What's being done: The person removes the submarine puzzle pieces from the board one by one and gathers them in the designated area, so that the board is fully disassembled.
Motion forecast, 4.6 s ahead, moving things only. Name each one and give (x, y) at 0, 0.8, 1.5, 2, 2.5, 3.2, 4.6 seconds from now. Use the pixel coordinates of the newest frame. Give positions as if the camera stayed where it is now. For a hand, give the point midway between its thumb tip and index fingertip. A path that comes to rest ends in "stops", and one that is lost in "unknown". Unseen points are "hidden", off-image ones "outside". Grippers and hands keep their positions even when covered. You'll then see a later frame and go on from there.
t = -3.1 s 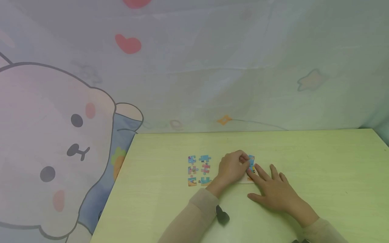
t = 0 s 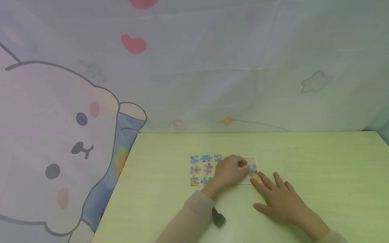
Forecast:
blue and pink edge puzzle piece: (252, 169) (253, 169) (253, 169) (252, 167) (230, 163) (219, 168) (218, 169)
left hand: (243, 163) (246, 165) (246, 164) (244, 163) (225, 160) (214, 163) (246, 169)

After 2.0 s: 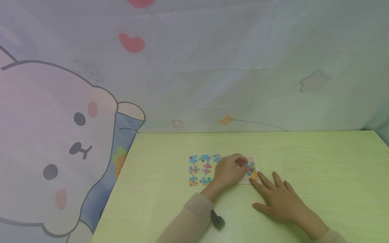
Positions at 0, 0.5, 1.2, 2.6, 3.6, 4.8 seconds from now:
blue and pink edge puzzle piece: (251, 167) (229, 163) (218, 168) stops
yellow and orange corner puzzle piece: (255, 176) (255, 176) (255, 176) (255, 176) (254, 176) (225, 169)
left hand: (243, 162) (224, 159) (213, 163) (245, 169) (248, 171) (221, 162)

